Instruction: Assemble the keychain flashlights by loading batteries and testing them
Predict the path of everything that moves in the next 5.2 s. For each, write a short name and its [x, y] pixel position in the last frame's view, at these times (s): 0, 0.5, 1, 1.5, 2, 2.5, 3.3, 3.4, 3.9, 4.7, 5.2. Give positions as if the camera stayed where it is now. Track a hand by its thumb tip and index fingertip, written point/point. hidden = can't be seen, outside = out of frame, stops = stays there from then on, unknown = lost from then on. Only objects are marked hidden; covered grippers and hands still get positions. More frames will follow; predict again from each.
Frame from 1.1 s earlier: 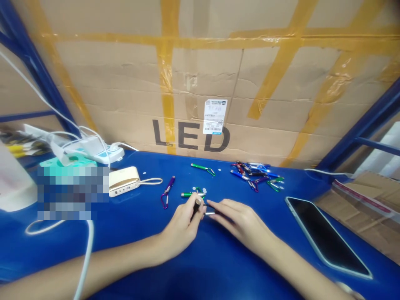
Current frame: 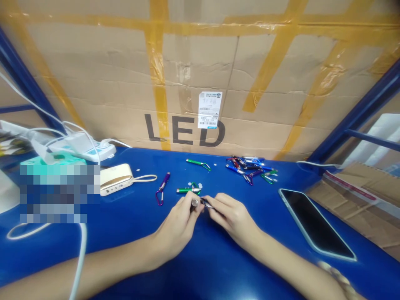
black keychain flashlight: [194, 204] [200, 209] [200, 208] [201, 212] [201, 211] [199, 209] [192, 207] [191, 206] [196, 211] [202, 211] [208, 221]
black carabiner clip: [207, 204] [209, 206] [207, 206] [209, 209] [207, 206] [206, 202] [213, 194] [212, 193] [207, 193] stops
left hand: [199, 203]/[198, 212] [198, 208]/[199, 216] [195, 210]/[199, 217] [198, 212]/[200, 220] [196, 210]/[199, 219] [200, 208]/[201, 216] [203, 205]/[197, 211] [205, 203]/[196, 210] [211, 215]/[200, 218] [206, 213]/[215, 209] [204, 224]/[211, 221]
right hand: [208, 207]/[202, 201] [208, 211]/[206, 212] [211, 208]/[203, 196] [209, 212]/[202, 203] [210, 212]/[205, 204] [213, 204]/[207, 198] [214, 199]/[208, 191] [213, 202]/[206, 191] [207, 209]/[207, 212] [216, 204]/[214, 209] [213, 220]/[218, 235]

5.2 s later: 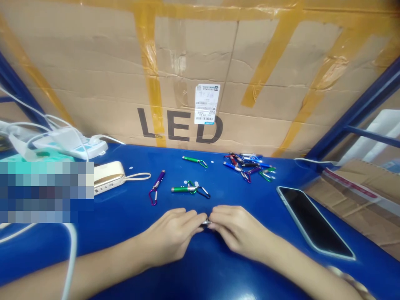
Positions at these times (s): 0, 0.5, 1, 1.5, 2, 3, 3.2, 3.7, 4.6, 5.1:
black keychain flashlight: [204, 223] [201, 212] [194, 208] [197, 218] [198, 220] [196, 216] [198, 212] [198, 209] [201, 215] [203, 221]
left hand: [199, 226]/[207, 222] [203, 219]/[210, 209] [202, 207]/[206, 210] [201, 218]/[200, 225] [202, 221]/[198, 226] [202, 219]/[200, 219] [202, 216]/[204, 212] [200, 212]/[208, 206] [199, 215]/[202, 221] [196, 217]/[195, 229]
right hand: [209, 221]/[214, 236] [209, 212]/[214, 229] [214, 213]/[207, 209] [215, 218]/[213, 218] [213, 217]/[218, 221] [207, 212]/[208, 232] [209, 207]/[209, 227] [207, 203]/[210, 223] [212, 214]/[217, 214] [211, 218]/[212, 226]

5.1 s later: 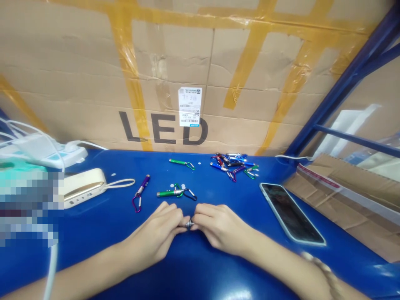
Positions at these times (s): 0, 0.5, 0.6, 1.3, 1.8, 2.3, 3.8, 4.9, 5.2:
black keychain flashlight: [187, 224] [181, 214] [184, 214] [188, 219] [182, 208] [165, 195] [173, 209] [173, 208] [170, 205]
black carabiner clip: [190, 195] [190, 195] [190, 195] [190, 195] [190, 195] [190, 199] [185, 217] [184, 217] [184, 208]
left hand: [180, 221]/[179, 233] [184, 218]/[191, 209] [183, 216]/[191, 213] [183, 220]/[191, 217] [181, 209]/[185, 208] [174, 194]/[173, 207] [181, 211]/[178, 214] [179, 211]/[177, 214] [179, 211]/[174, 214]
right hand: [194, 220]/[196, 229] [196, 212]/[196, 216] [196, 212]/[198, 217] [193, 218]/[196, 227] [195, 207]/[193, 207] [192, 205]/[189, 203] [184, 223]/[184, 215] [182, 221]/[185, 220] [188, 212]/[187, 212]

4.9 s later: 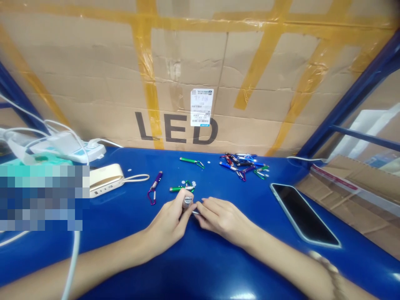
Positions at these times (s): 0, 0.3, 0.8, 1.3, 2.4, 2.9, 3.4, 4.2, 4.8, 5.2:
black keychain flashlight: [187, 202] [184, 198] [187, 210] [181, 180] [171, 182] [171, 182] [182, 178] [180, 179] [171, 168] [184, 186]
black carabiner clip: [196, 211] [196, 202] [200, 200] hidden [187, 178] [187, 178] [189, 180] [191, 182] [178, 174] [191, 192]
green keychain flashlight: [177, 189] [177, 189] [177, 189] [177, 189] [191, 206] [191, 197] [198, 183] [205, 184] [206, 183] [204, 180]
left hand: [193, 204]/[191, 207] [193, 204]/[188, 207] [192, 217]/[182, 219] [180, 181]/[178, 188] [193, 202]/[187, 202] [195, 198]/[193, 198] [185, 183]/[185, 177] [175, 175]/[175, 177] [168, 170]/[170, 167] [179, 189]/[182, 183]
right hand: [197, 213]/[198, 213] [201, 205]/[200, 206] [204, 205]/[200, 200] [204, 205]/[200, 183] [196, 213]/[187, 195] [198, 195]/[192, 193] [204, 185]/[199, 186] [212, 184]/[209, 184] [212, 186]/[211, 184] [209, 186]/[207, 170]

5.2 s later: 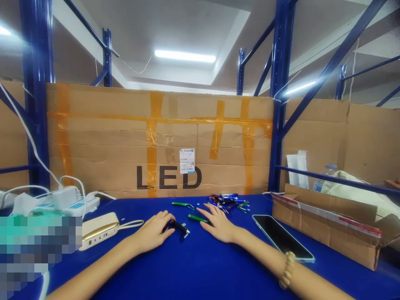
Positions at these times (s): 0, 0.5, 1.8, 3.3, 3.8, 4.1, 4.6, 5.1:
black keychain flashlight: [178, 227] [185, 229] hidden [186, 216] [184, 222] stops
green keychain flashlight: [196, 218] [204, 210] hidden hidden hidden hidden hidden hidden
green keychain flashlight: [180, 204] [189, 204] hidden hidden hidden hidden hidden hidden
left hand: [175, 226]/[177, 223] [190, 208]/[186, 200] [208, 193]/[207, 193] [170, 193]/[182, 206] [167, 194]/[185, 203] [168, 194]/[186, 204] [170, 194]/[186, 204] [171, 196]/[184, 202]
right hand: [201, 222]/[198, 208] [221, 210]/[219, 210] [224, 205]/[223, 203] [190, 215]/[182, 215] [188, 220]/[181, 220] stops

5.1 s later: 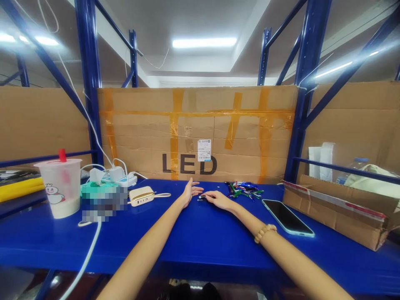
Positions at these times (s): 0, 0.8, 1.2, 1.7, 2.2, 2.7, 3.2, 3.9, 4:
black keychain flashlight: [202, 196] [202, 198] [202, 195] [207, 191] [187, 189] stops
green keychain flashlight: hidden hidden hidden hidden hidden [234, 191] [220, 174] [220, 177] [214, 181]
left hand: [191, 177]/[201, 183] [192, 177]/[202, 184] [192, 178]/[202, 185] [206, 195]/[206, 191] [185, 190]/[188, 189] [191, 178]/[193, 186] [187, 180]/[185, 180] [195, 179]/[199, 185] [198, 178]/[202, 187]
right hand: [205, 197]/[199, 197] [204, 198]/[199, 198] [205, 197]/[199, 197] [212, 196]/[205, 189] [229, 193]/[233, 190] [236, 193]/[238, 192] [226, 172]/[225, 174] [219, 177]/[214, 173] [212, 182]/[209, 176]

